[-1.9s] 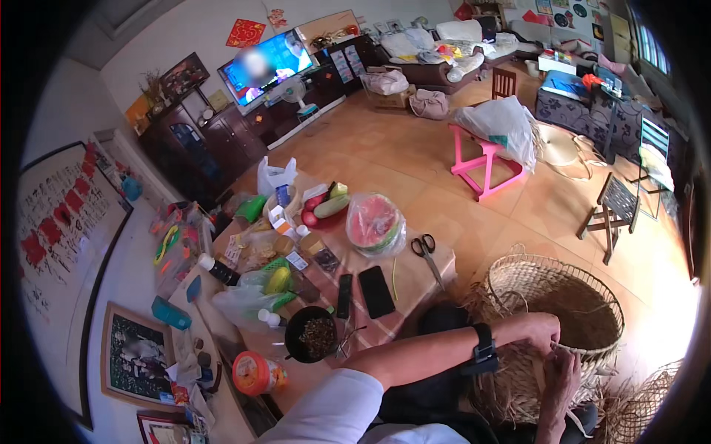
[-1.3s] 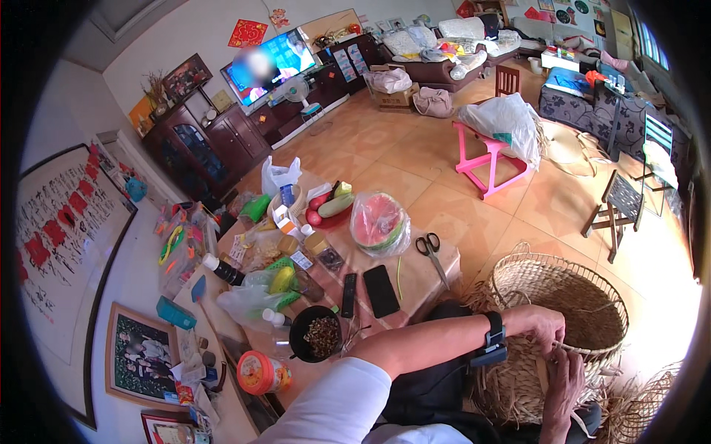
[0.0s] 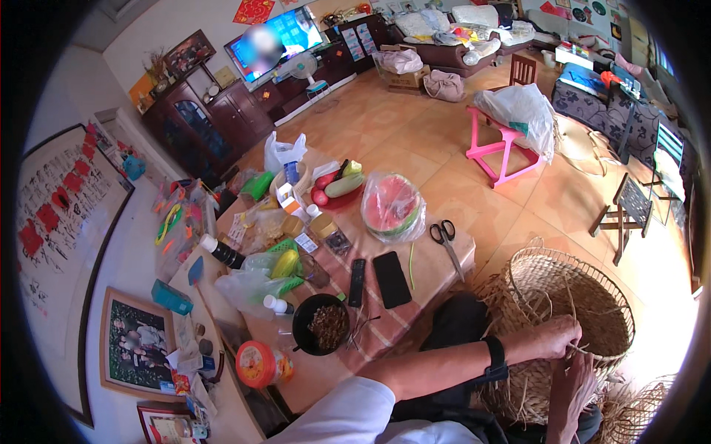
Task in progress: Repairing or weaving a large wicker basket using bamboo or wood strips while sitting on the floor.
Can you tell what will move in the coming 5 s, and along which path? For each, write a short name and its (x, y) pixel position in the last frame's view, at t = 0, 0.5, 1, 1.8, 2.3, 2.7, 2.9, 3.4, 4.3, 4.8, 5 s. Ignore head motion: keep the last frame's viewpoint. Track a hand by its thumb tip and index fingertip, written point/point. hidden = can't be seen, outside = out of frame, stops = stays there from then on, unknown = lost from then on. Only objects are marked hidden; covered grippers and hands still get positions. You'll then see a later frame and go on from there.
large woven wicker basket: (561, 324) (561, 322) (560, 321) (563, 324) (565, 326) (564, 326) (561, 323) (568, 342) (566, 332) stops
dried straw weaving strip: (572, 305) (579, 350) (592, 314) (566, 345) (564, 352) (560, 367) (559, 375) (549, 407) (562, 359) (557, 355) (556, 365)
left hand: (563, 348)/(572, 341) (563, 354)/(568, 349) (565, 353)/(572, 348) (558, 348)/(567, 341) (556, 352)/(568, 344) (557, 353)/(571, 346) (554, 349)/(567, 342) (566, 363)/(576, 355) (556, 354)/(571, 350) stops
right hand: (563, 363)/(573, 362) (573, 374)/(573, 365) (563, 382)/(571, 377) (564, 360)/(571, 360) (559, 374)/(567, 375) (561, 401)/(566, 392) (552, 416)/(559, 408) outside (549, 373)/(564, 365) (559, 365)/(570, 355) (560, 371)/(570, 370)

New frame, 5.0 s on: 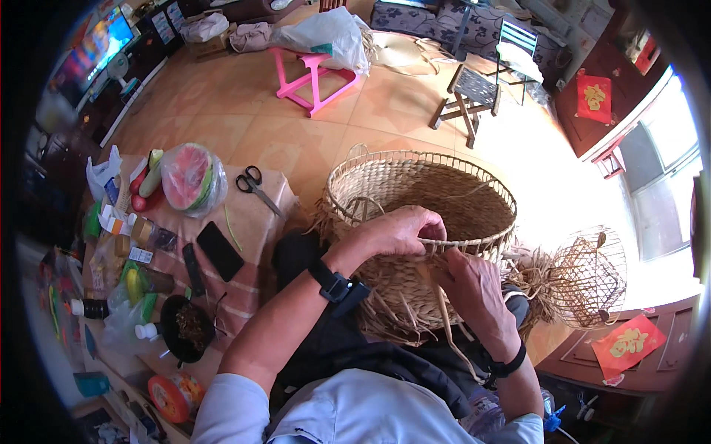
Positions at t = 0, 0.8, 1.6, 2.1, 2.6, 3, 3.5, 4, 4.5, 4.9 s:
dried straw weaving strip: (435, 264) (452, 279) (460, 284) (460, 284) (460, 284) (460, 284) (460, 284) hidden hidden hidden
wide dried straw weaving strip: (447, 316) (447, 316) (430, 282) (424, 299) (429, 292) (440, 277) (446, 246) (459, 252) (441, 250) (447, 243)
left hand: (422, 253)/(439, 242) (425, 257)/(436, 246) (421, 259)/(433, 248) (422, 259)/(433, 247) (420, 258)/(436, 245) (424, 258)/(441, 245) (429, 268)/(437, 247) (438, 258)/(441, 246) (430, 255)/(437, 245) (439, 252)/(442, 243)
right hand: (438, 271)/(451, 266) (471, 283)/(484, 278) (439, 309)/(442, 297) (413, 354)/(427, 350) (428, 334)/(436, 294) (459, 322)/(436, 285) (479, 244)/(482, 234) (477, 267)/(480, 245) (452, 257)/(455, 251) (444, 252)/(449, 250)

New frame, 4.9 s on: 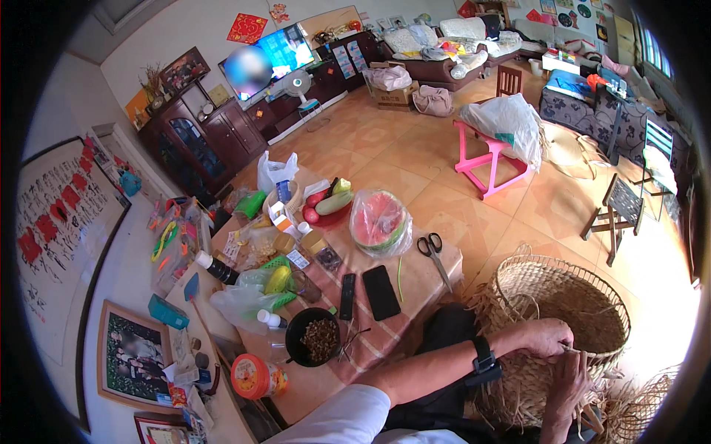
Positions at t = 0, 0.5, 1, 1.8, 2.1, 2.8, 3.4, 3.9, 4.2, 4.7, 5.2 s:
wide dried straw weaving strip: (569, 351) (572, 352) (575, 356) (570, 349) (567, 352) (568, 351) (570, 351) (568, 335) (564, 328) (575, 327) (573, 329)
left hand: (558, 358)/(563, 351) (562, 351)/(561, 353) (560, 353)/(562, 348) (563, 358)/(567, 355) (554, 348)/(563, 348) (564, 351)/(567, 352) (567, 350)/(553, 344) (574, 320)/(572, 310) (552, 355)/(562, 323) (553, 357)/(560, 338) (558, 353)/(565, 335)
right hand: (562, 358)/(567, 357) (566, 363)/(568, 357) (563, 368)/(565, 355) (561, 366)/(568, 356) (565, 382)/(567, 361) (561, 363)/(565, 354) (564, 371)/(569, 358) (574, 334)/(577, 333) (564, 343)/(568, 346) (578, 331)/(574, 333) (570, 340)/(577, 331)

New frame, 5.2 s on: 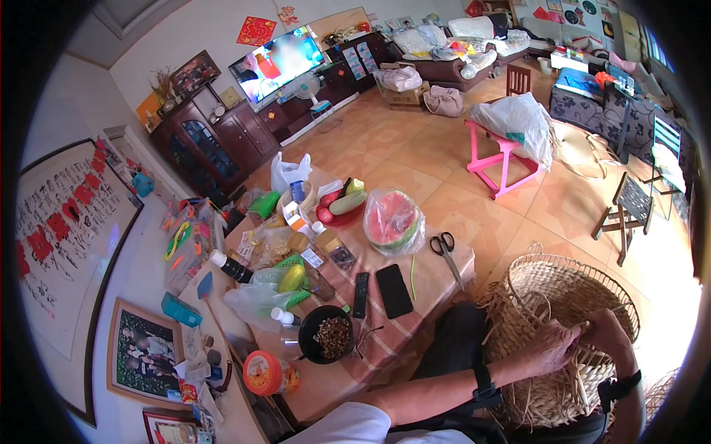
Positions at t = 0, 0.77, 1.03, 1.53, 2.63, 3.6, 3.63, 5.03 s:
wide dried straw weaving strip: (582, 329) (586, 327) (584, 319) (568, 307) (620, 320) (606, 345) (604, 345) (581, 317)
left hand: (568, 352)/(574, 334) (568, 354)/(582, 330) (571, 353)/(583, 330) (569, 352)/(580, 325) (573, 353)/(573, 344) (565, 357)/(570, 352) (567, 357)/(570, 354) (569, 359)/(574, 346)
right hand: (580, 339)/(587, 331) (585, 332)/(589, 330) (586, 321)/(585, 313) (580, 301)/(578, 302) (661, 258)/(658, 255) (573, 373)/(581, 365) stops

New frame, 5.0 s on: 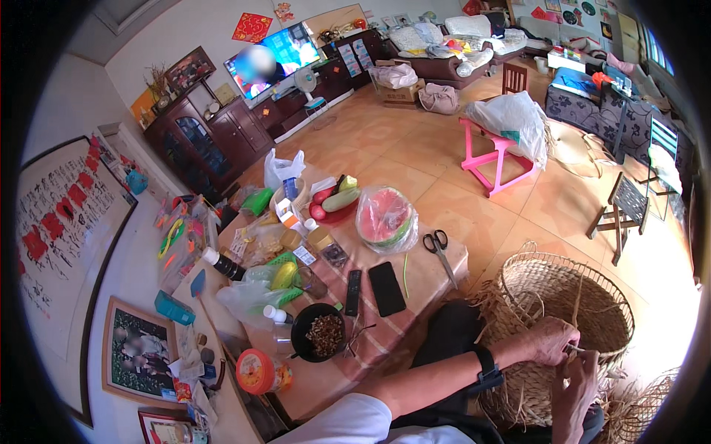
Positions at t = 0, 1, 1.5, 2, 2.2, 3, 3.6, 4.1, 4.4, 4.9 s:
wide dried straw weaving strip: (575, 316) (570, 372) (574, 388) (568, 384) (566, 382) (587, 381) (587, 381) (587, 381) (575, 367) (595, 376)
long dried straw weaving strip: hidden hidden hidden hidden (553, 383) (538, 387) (548, 401) (551, 377) (549, 401) (550, 396)
left hand: (563, 359)/(568, 345) (556, 356)/(563, 344) (557, 356)/(562, 345) (559, 361)/(563, 351) (552, 351)/(552, 347) (557, 360)/(562, 353) stops
right hand: (566, 369)/(574, 369) (577, 387)/(584, 381) (571, 421)/(579, 407) unknown

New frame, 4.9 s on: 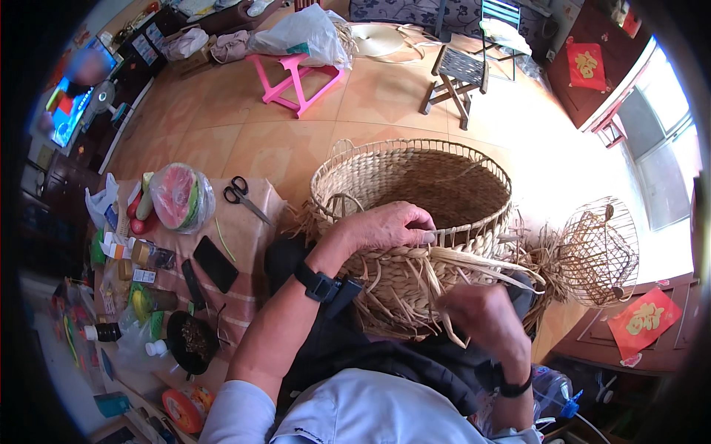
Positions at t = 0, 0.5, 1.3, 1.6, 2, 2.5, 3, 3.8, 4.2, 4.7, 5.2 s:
long dried straw weaving strip: (438, 294) (432, 281) (443, 246) (440, 240) (449, 243) (434, 233) (437, 233) (431, 202) (444, 212) (450, 201) (475, 190)
left hand: (432, 244)/(428, 240) (426, 252)/(427, 243) (432, 248)/(428, 244) (441, 244)/(424, 238) (439, 238)/(431, 232) (437, 226)/(434, 237) (432, 224)/(426, 233) (420, 204)/(409, 183) (425, 246)/(420, 224) (427, 245)/(425, 229) (431, 248)/(427, 233)
right hand: (452, 301)/(449, 299) (433, 289)/(444, 286) (464, 249)/(468, 246) (456, 242)/(461, 244) (459, 257)/(461, 245) (442, 258)/(441, 246) (442, 259)/(442, 244) (429, 213)/(454, 216) (444, 203)/(449, 198) (463, 169)/(463, 175) (514, 149)/(511, 134)

